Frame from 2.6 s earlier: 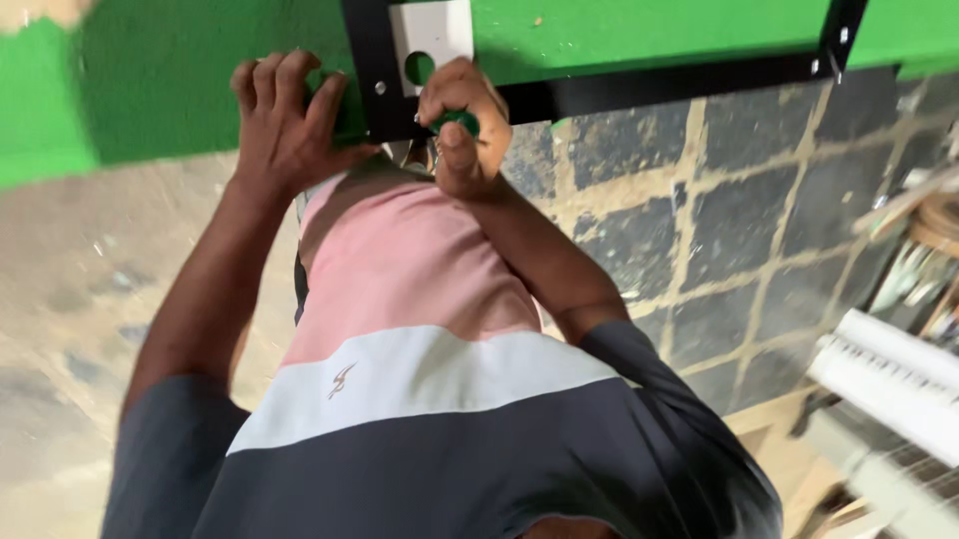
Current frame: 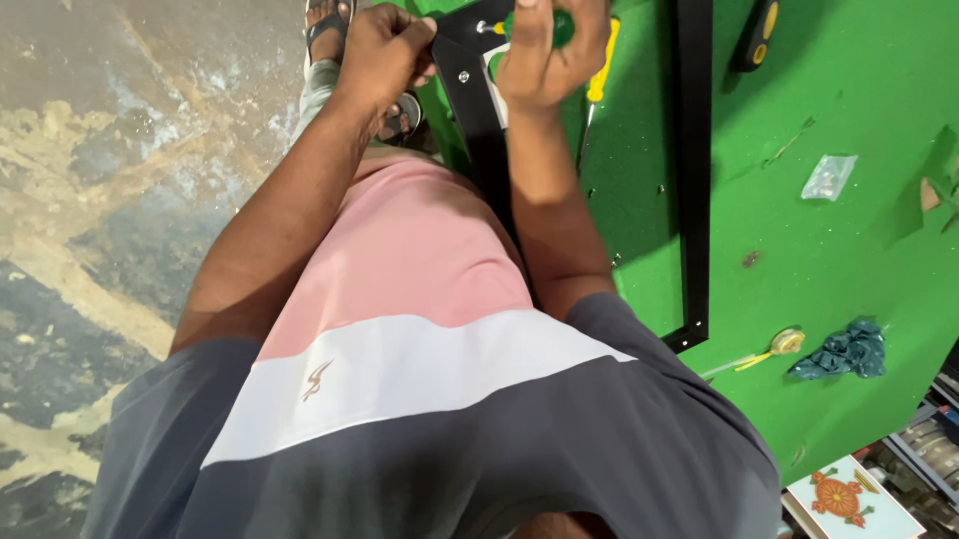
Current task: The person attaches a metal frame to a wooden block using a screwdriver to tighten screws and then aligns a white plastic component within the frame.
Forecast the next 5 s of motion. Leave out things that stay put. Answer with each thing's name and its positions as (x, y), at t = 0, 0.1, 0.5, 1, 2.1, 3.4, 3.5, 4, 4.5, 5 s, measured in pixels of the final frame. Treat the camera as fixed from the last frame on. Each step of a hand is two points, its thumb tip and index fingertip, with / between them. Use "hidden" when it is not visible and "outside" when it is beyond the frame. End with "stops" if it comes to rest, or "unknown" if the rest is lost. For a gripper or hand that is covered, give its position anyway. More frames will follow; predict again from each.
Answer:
green-handled screwdriver: (539, 28) (539, 29) (535, 32) (534, 11) outside outside outside outside (514, 2) outside
black rectangular metal frame: (587, 165) (591, 164) (585, 170) (585, 167) (598, 139) (599, 138) (598, 133) (605, 161) stops
left hand: (429, 18)/(425, 40) (434, 20)/(431, 39) (434, 22)/(428, 39) (433, 26)/(427, 43) (429, 28)/(422, 36) (435, 41)/(428, 45) (442, 33)/(424, 31) (424, 31)/outside (547, 65)/(552, 17) (528, 65)/(549, 25)

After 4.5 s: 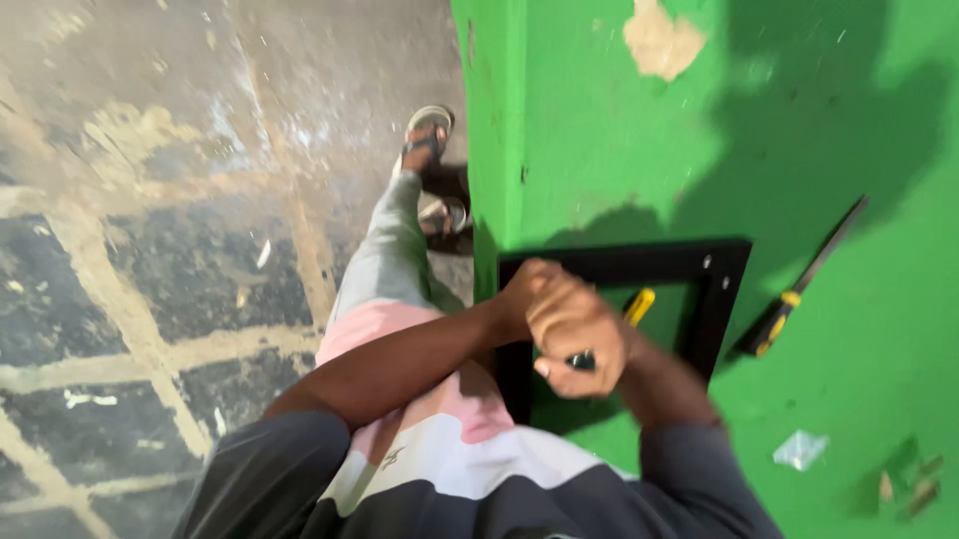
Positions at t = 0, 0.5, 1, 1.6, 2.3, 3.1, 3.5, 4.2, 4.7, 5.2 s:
green-handled screwdriver: (574, 356) (601, 353) (600, 387) (573, 394) (578, 398) (560, 437) (542, 419) (555, 397) (545, 383) (567, 358)
black rectangular metal frame: (614, 389) (614, 389) (604, 387) (600, 402) (605, 421) outside outside stops
left hand: (585, 334)/(600, 304) (570, 329)/(596, 310) (519, 269)/(503, 265) (517, 261)/(505, 266) (516, 298)/(505, 257) (531, 364)/(542, 324) (544, 353)/(565, 321) (555, 335)/(562, 317) (552, 327)/(553, 317) (549, 325)/(577, 304)
right hand: (547, 374)/(581, 358) (584, 323)/(590, 314) (636, 399)/(616, 396) (609, 420)/(587, 404) (611, 431)/(592, 416) (547, 425)/(554, 404) (514, 453)/(524, 443) (543, 386)/(535, 373) (509, 406)/(531, 395) (544, 328)/(560, 327)

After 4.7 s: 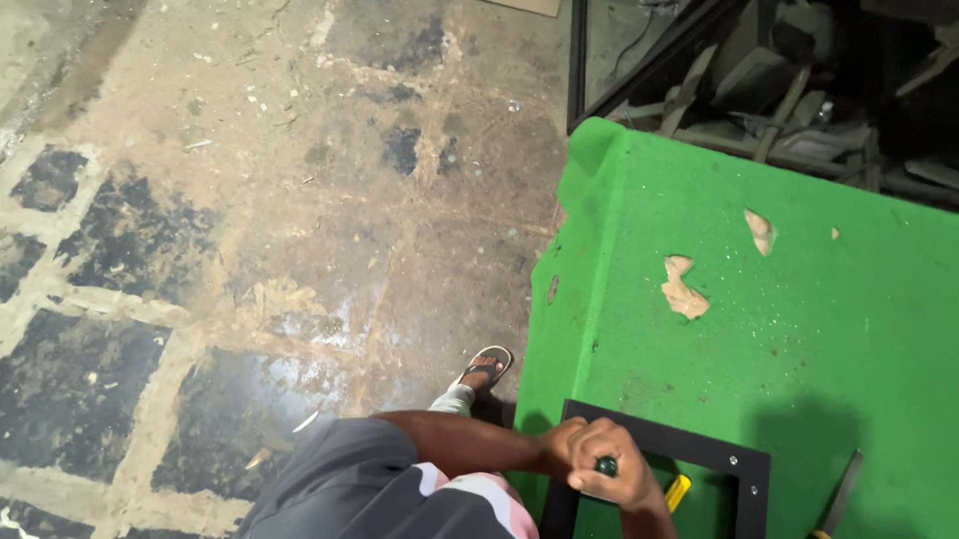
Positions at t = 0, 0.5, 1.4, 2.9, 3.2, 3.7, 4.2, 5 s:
green-handled screwdriver: (604, 466) (621, 466) (665, 459) (645, 423) (639, 431) (640, 435) (636, 503) outside
black rectangular metal frame: (659, 491) (659, 491) (681, 493) (650, 525) (653, 532) outside outside outside
white square block with a round hole: (631, 459) (631, 459) (631, 459) (631, 459) (631, 459) (631, 459) (615, 475) outside
left hand: (598, 484)/(600, 476) (595, 485)/(621, 471) (581, 411)/(564, 396) (580, 413)/(564, 415) (580, 412)/(567, 416) (580, 417)/(567, 418) (581, 415)/(570, 413) (566, 410)/(559, 406)
right hand: (574, 480)/(591, 480) (603, 436)/(615, 440) (715, 495)/(690, 497) (645, 429)/(653, 428) (604, 428)/(619, 444) (623, 409)/(627, 425) (615, 474)/(642, 502) outside

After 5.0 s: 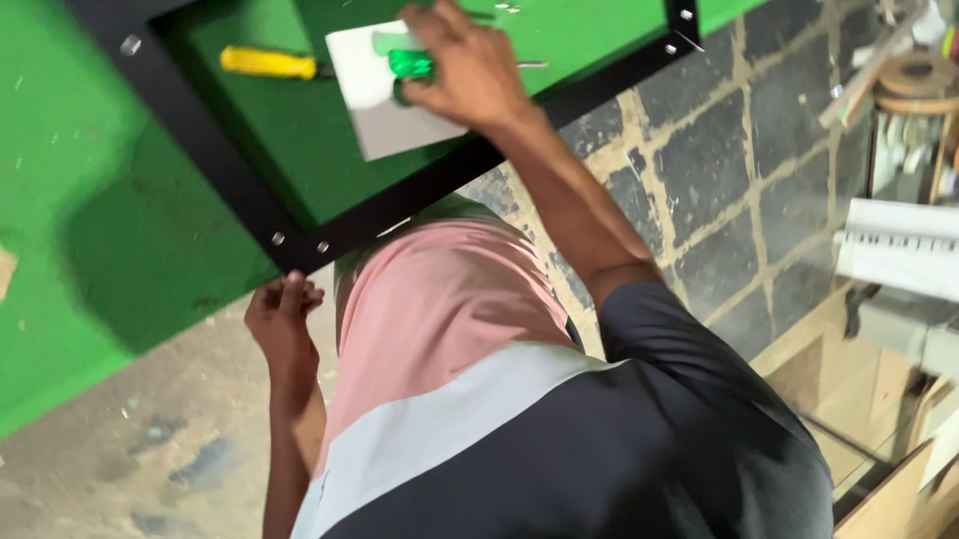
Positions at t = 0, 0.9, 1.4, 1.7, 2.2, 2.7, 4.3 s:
green-handled screwdriver: (437, 64) outside outside stops
black rectangular metal frame: (375, 67) (484, 25) (476, 20) (463, 29) (423, 33) (405, 53) (497, 6)
white square block with a round hole: (394, 90) outside outside outside outside outside outside
left hand: (295, 277)/(298, 281) (517, 97)/(508, 96) outside outside outside outside outside
right hand: (414, 80)/(411, 13) outside outside outside outside outside outside

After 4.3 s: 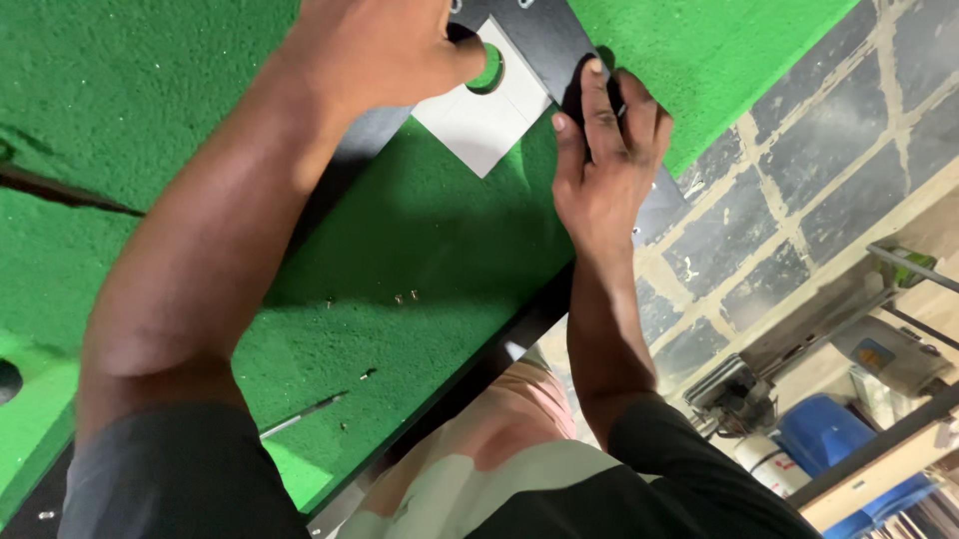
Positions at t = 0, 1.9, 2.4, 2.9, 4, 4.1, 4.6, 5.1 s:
black rectangular metal frame: (405, 292) (390, 301) (393, 297) (391, 290) (399, 282) (399, 283) (411, 285) (428, 348)
white square block with a round hole: (481, 102) hidden (482, 103) (478, 103) (484, 111) (483, 110) (488, 132) (619, 199)
right hand: (558, 121)/(591, 66) (602, 233)/(679, 201) (595, 235)/(675, 203) (555, 139)/(600, 82) (556, 122)/(597, 62) (555, 126)/(596, 66) (557, 130)/(589, 71) (672, 234)/(732, 188)

